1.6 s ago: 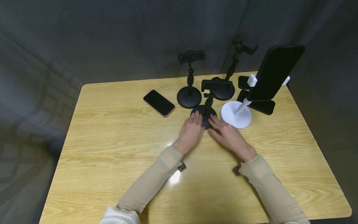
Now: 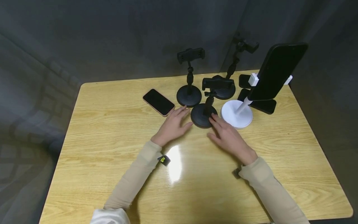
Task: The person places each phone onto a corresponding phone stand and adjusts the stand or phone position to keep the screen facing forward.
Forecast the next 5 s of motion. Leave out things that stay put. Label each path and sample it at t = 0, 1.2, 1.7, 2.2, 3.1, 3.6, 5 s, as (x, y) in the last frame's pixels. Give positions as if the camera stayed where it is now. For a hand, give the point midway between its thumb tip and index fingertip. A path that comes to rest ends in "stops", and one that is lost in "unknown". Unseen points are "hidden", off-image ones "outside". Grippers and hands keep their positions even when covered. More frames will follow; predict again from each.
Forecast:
phone in pink case: (159, 103) (161, 109) (165, 125) (172, 135) (179, 140) (179, 140) (183, 143)
left hand: (193, 116) (167, 114) (172, 131) (179, 140) (176, 144) (170, 142) (169, 135)

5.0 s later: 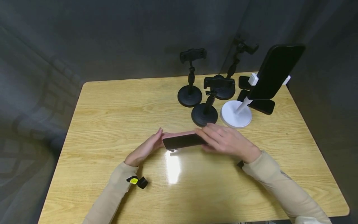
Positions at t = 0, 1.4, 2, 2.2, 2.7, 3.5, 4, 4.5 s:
phone in pink case: (184, 140) (189, 143) (189, 138) (190, 135) (191, 133) (198, 137) stops
left hand: (171, 133) (184, 156) (188, 148) (188, 146) (189, 143) (195, 145) (196, 146) (197, 147)
right hand: (201, 139) (205, 136) (204, 133) (204, 130) (204, 126) (201, 129) (199, 132) (199, 135)

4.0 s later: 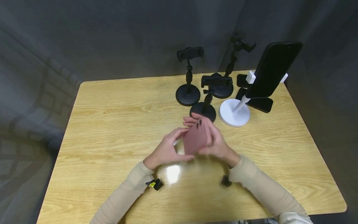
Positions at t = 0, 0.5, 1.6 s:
phone in pink case: (196, 137) (198, 137) (205, 140)
left hand: (195, 145) (196, 146) (191, 93)
right hand: (196, 131) (197, 134) (205, 134)

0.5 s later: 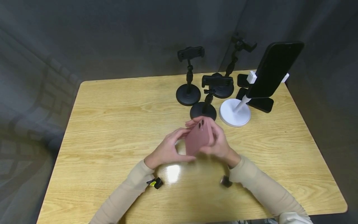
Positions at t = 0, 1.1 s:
phone in pink case: (199, 138) (206, 140)
left hand: (196, 146) (192, 92)
right hand: (198, 134) (205, 135)

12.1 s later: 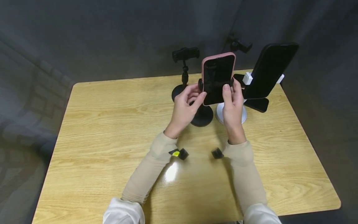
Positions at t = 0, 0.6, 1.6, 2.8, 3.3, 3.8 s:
left hand: (207, 89) (207, 89) (206, 88) (205, 87) (203, 90) (198, 100)
right hand: (229, 79) (228, 81) (229, 82) (229, 82) (224, 88) (215, 101)

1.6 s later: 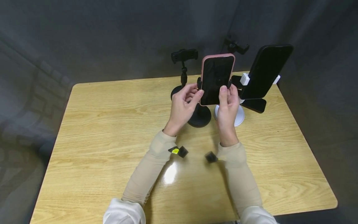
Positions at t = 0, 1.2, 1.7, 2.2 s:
left hand: (204, 88) (204, 88) (202, 91) (196, 100)
right hand: (226, 82) (226, 82) (222, 89) (213, 102)

